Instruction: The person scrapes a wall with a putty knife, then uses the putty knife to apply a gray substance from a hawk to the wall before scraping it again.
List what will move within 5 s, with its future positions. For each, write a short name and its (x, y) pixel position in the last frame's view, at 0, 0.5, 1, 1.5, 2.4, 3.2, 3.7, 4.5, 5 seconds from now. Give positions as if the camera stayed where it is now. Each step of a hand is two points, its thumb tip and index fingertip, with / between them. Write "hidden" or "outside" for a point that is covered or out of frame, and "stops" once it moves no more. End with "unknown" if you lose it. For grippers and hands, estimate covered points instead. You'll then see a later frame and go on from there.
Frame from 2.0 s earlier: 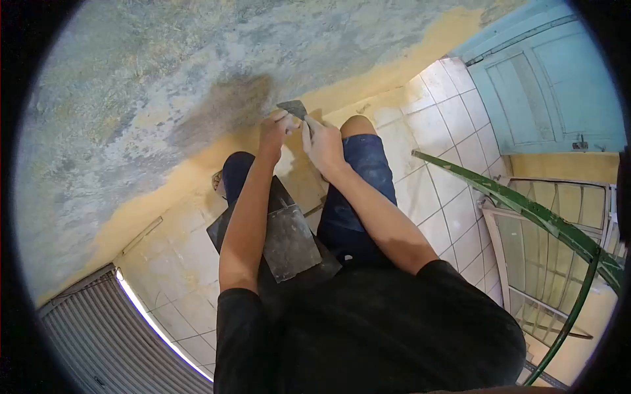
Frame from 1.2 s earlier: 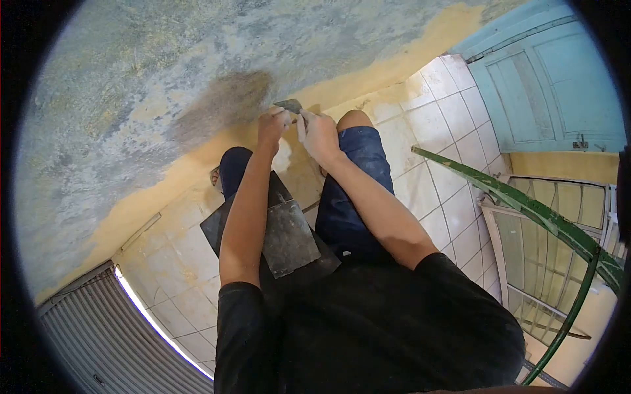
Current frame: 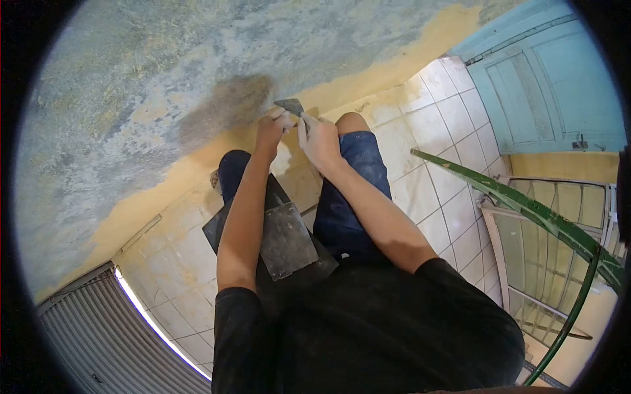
metal putty knife with pale handle: (301, 113) (298, 115) (296, 116) (297, 115) (301, 112) (302, 114) (291, 118) (281, 125) (285, 123)
left hand: (289, 114)/(290, 114) (286, 116)/(288, 119) (286, 120)/(286, 122) (281, 116)/(284, 117) (285, 113)/(288, 111) (287, 114)/(291, 116) (257, 157)/(253, 154) (229, 179)/(226, 177) (239, 174)/(235, 170)
right hand: (301, 120)/(301, 117) (300, 121)/(301, 121) (299, 122)/(302, 122) (297, 121)/(299, 118) (302, 119)/(303, 118) (304, 120)/(307, 121) (295, 122)/(301, 121) (282, 129)/(286, 127) (288, 129)/(291, 131)

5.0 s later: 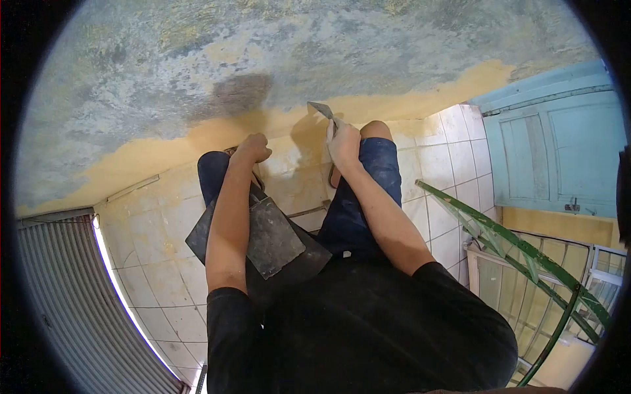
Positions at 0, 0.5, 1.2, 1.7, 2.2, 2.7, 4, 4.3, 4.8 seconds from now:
metal putty knife with pale handle: (330, 116) (328, 116) (322, 119) (324, 121) (296, 139) (283, 145) (294, 130) (307, 137) (317, 128)
left hand: (267, 152)/(262, 147) (269, 152)/(264, 149) (267, 151)/(261, 146) (278, 150)/(272, 144) (267, 133)/(256, 135) (251, 119)/(252, 120) (277, 98)/(279, 105) (292, 124)/(287, 129) (317, 126)/(312, 129)
right hand: (332, 122)/(332, 125) (332, 121)/(333, 126) (322, 123)/(324, 127) (327, 124)/(329, 129) (313, 134)/(312, 143) (305, 139)/(301, 149) (291, 143)/(288, 157) (306, 150)/(307, 159) (322, 133)/(316, 132)

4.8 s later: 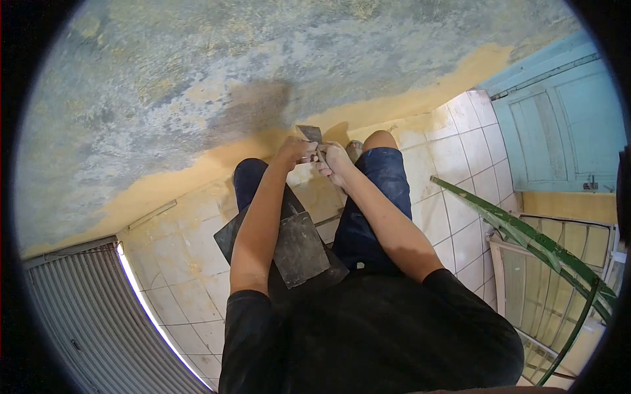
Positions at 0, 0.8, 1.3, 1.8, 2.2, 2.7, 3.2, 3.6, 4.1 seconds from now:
left hand: (316, 142)/(313, 145) (322, 137)/(322, 146) (278, 146)/(270, 144) (252, 137)/(249, 133) (255, 134)/(250, 132) (256, 136)/(251, 135) (262, 135)/(251, 137) (255, 138)/(248, 134) (254, 140)/(249, 138)

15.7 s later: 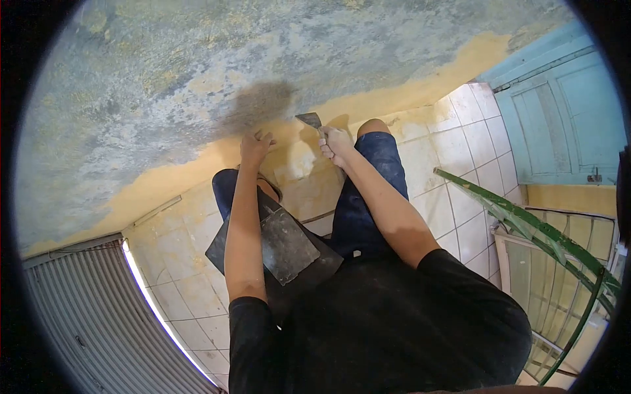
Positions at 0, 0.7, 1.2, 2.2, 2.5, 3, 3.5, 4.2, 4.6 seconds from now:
metal putty knife with pale handle: (317, 127) (297, 139) (280, 147) (287, 148) (301, 141) (294, 143) (321, 134) (361, 113) (359, 116)
left hand: (268, 134)/(257, 130) (273, 146)/(272, 151) (262, 132)/(266, 138) (258, 131)/(263, 134) (262, 141)/(263, 141) (276, 135)/(278, 136) (304, 128)/(295, 125) (322, 125)/(322, 124) (346, 132)/(345, 137)
right hand: (324, 130)/(319, 130) (307, 144)/(304, 151) (290, 165)/(293, 170) (297, 177)/(300, 181) (315, 160)/(317, 159) (304, 151)/(312, 149) (327, 138)/(335, 144) (357, 120)/(349, 128) (350, 120)/(345, 128)

